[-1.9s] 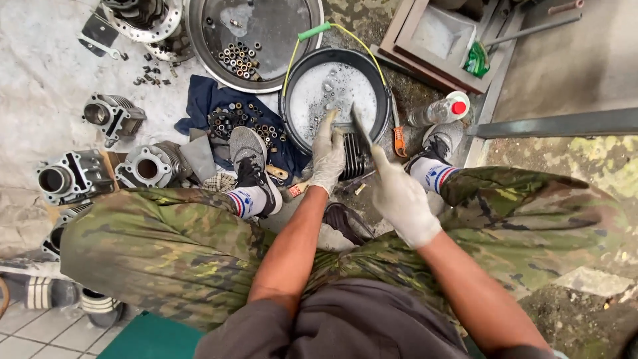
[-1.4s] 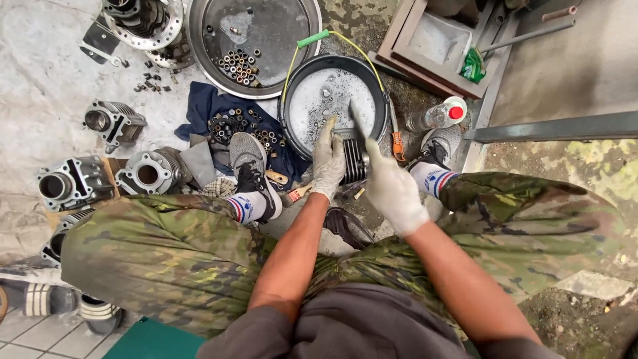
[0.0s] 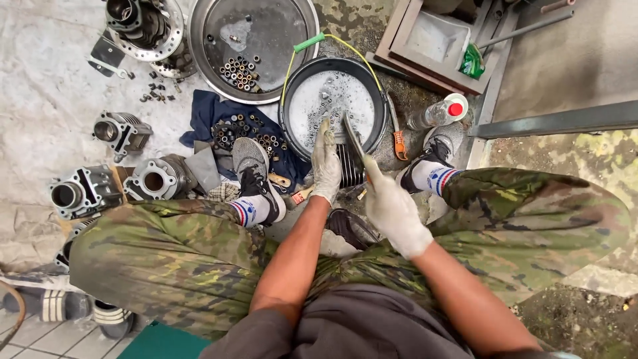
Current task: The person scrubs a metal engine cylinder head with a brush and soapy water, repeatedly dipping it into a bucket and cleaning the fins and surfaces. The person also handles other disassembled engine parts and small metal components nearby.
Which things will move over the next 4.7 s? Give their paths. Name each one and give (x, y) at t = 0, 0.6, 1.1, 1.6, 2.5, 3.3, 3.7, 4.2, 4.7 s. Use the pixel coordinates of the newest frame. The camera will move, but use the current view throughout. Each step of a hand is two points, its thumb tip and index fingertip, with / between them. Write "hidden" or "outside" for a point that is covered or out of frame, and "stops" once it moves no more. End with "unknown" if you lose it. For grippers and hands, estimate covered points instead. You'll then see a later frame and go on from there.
wire brush with orange handle: (357, 150) (348, 156) (339, 139) (351, 159) (352, 163) (352, 154) (353, 150) (369, 139) (367, 144)
left hand: (327, 137)/(325, 120) (315, 135)/(314, 121) (319, 128)/(320, 116) (334, 129)/(332, 119) (311, 132)/(322, 131) (314, 124)/(316, 115) (337, 135)/(327, 120) (348, 140)/(323, 113) (345, 139)/(326, 114)
right hand: (372, 187)/(365, 156) (362, 198)/(355, 162) (358, 191)/(347, 153) (367, 207)/(357, 168) (371, 192)/(367, 172) (364, 179)/(359, 153) (363, 177)/(360, 149) (382, 190)/(375, 154) (376, 184)/(370, 153)

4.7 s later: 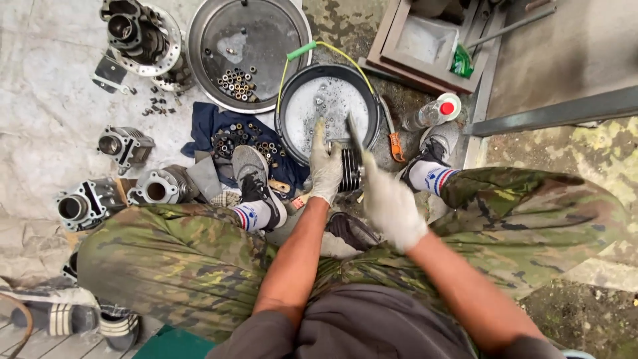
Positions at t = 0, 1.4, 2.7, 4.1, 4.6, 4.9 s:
finned metal engine cylinder head: (346, 167) (344, 157) (335, 134) (329, 144) (329, 143) (333, 139)
wire brush with orange handle: (358, 146) (375, 144) (430, 104) (348, 148) (339, 129) (336, 132)
left hand: (338, 142)/(318, 119) (335, 124)/(316, 114) (331, 124)/(310, 104) (313, 141)/(305, 119) (321, 137)/(308, 120) (318, 137)/(314, 122)
right hand: (369, 183)/(362, 154) (385, 169)/(385, 145) (439, 138)/(443, 110) (360, 175)/(358, 147) (349, 165)/(352, 139) (346, 170)/(348, 146)

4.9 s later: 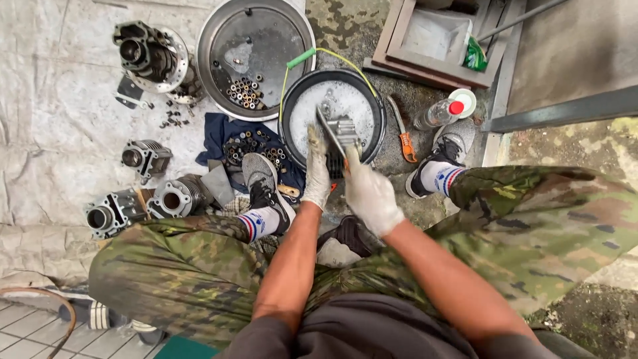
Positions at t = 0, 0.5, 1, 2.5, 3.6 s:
wire brush with orange handle: (335, 142) (354, 133) (362, 153) (367, 154) (358, 157)
left hand: (322, 145)/(319, 130) (308, 145)/(317, 130) (327, 146)/(314, 126) (325, 145)/(312, 127) (309, 143)/(307, 127)
right hand: (345, 180)/(348, 155) (360, 163)/(365, 135) (372, 192)/(372, 160) (367, 189)/(371, 161) (370, 186)/(372, 163)

